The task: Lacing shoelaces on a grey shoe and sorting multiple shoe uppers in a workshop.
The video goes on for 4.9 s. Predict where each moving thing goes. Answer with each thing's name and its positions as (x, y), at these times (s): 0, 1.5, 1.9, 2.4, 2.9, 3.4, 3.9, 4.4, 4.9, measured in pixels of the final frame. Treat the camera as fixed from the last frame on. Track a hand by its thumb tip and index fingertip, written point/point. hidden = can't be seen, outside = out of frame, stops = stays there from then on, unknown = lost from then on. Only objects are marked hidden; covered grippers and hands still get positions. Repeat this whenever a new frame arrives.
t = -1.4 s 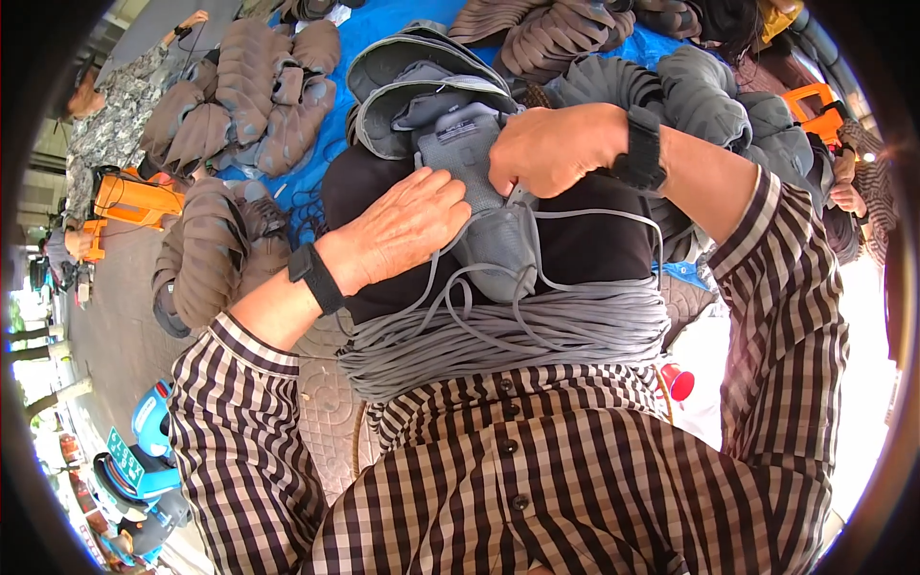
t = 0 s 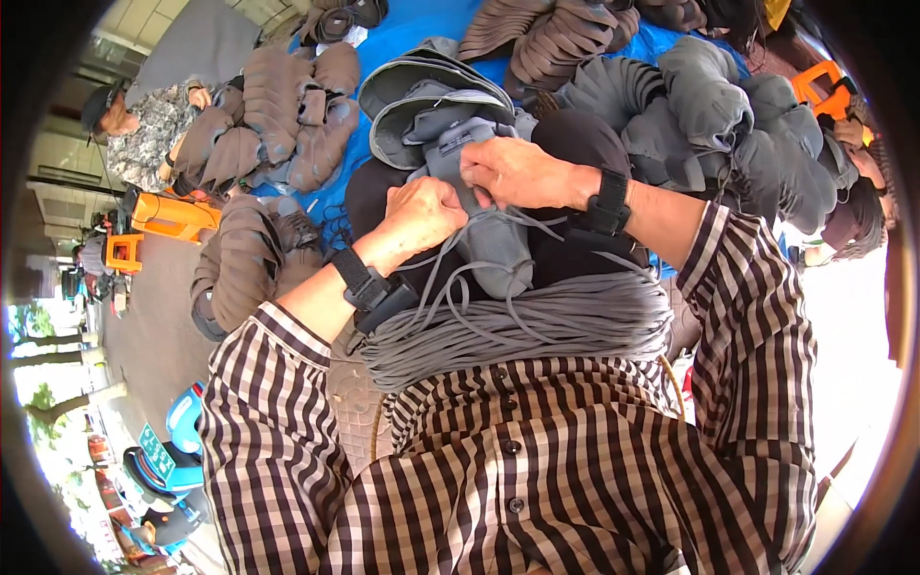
grey shoelace: (486, 216) (495, 213) (508, 220) (204, 353) (310, 303) (406, 220) (398, 238) (445, 202) (441, 202)
grey shoe upper: (482, 213) (478, 211) (483, 201) (481, 199) (457, 229) (457, 229) (457, 229) (471, 200) (477, 195)
left hand: (458, 221)/(451, 221) (491, 176)/(494, 178) (512, 210)/(511, 216) (59, 154)/(109, 144) (96, 79)/(142, 73) (87, 135)/(114, 123) (46, 196)/(66, 184) (510, 300)/(524, 267) (512, 295)/(524, 256)
right hand: (471, 176)/(474, 185) (496, 163)/(498, 161) (513, 162)/(513, 155) (509, 160)/(508, 154) (444, 55)/(429, 83) (395, 159)/(407, 170) (401, 158)/(432, 197) (368, 123)/(414, 164) (315, 21)/(354, 56)

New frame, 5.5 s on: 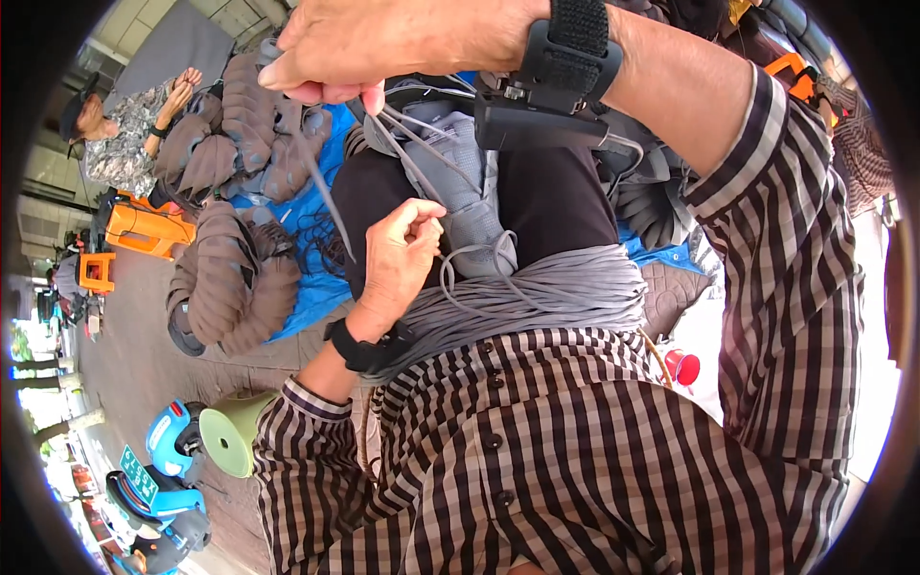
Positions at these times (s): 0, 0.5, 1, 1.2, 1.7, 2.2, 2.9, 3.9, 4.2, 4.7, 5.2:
grey shoelace: (438, 180) (449, 186) (451, 188) (449, 188) (453, 165) (460, 173) (460, 165) (466, 162) (477, 160) (452, 173) (439, 192)
left hand: (440, 222)/(447, 213) (455, 220)/(448, 218) (443, 229)/(436, 228) (449, 215)/(441, 214) (478, 205)/(466, 198) (488, 220)/(483, 217) (483, 212)/(480, 198) (473, 218)/(476, 204) (491, 263)/(505, 234) (493, 261)/(503, 234) (491, 256)/(498, 238)
right hand: (303, 115)/(298, 71) (326, 66)/(366, 95) (340, 61)/(378, 95) (338, 25)/(390, 62) (306, 50)/(346, 75) (358, 39)/(394, 81) (363, 37)/(444, 73) (413, 16)/(447, 71) outside/(482, 88) outside/(455, 90) outside/(442, 72)

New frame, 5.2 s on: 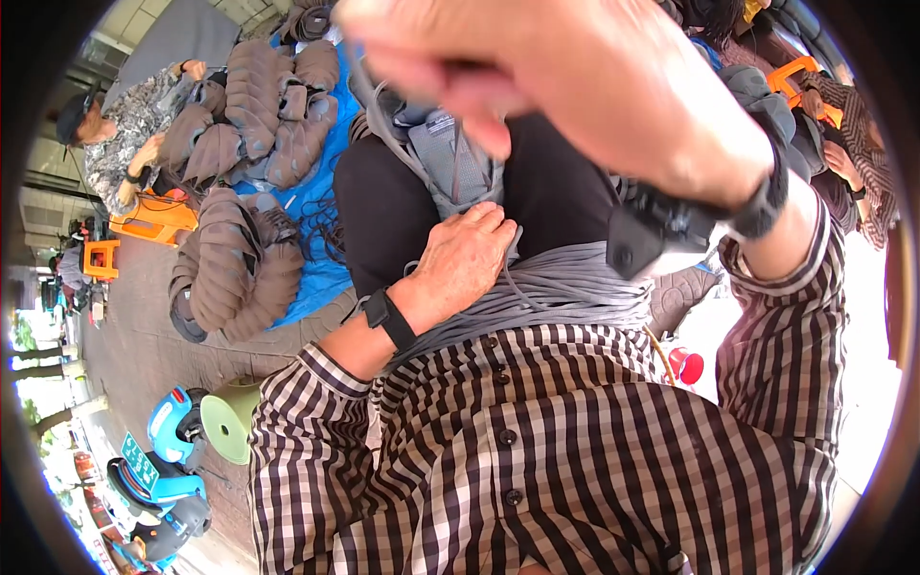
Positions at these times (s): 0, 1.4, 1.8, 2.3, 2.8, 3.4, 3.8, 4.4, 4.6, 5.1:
grey shoelace: (446, 187) (466, 174) (454, 175) (455, 179) (468, 162) (474, 183) (495, 200) (475, 216) stops
left hand: (498, 249)/(505, 231) (437, 248)/(446, 231) (446, 235)/(459, 206) (449, 236)/(472, 202) (475, 165)/(487, 161) (206, 215)/(219, 213) (268, 231)/(268, 222) (426, 200)/(426, 195) (423, 199)/(420, 199) (409, 214)/(402, 217)
right hand: outside/(450, 64) outside/(457, 68) outside/(430, 52) outside/(437, 101) outside outside (628, 90)/(631, 97) (509, 176)/(510, 170) (511, 178)/(512, 174) (519, 170)/(519, 166)

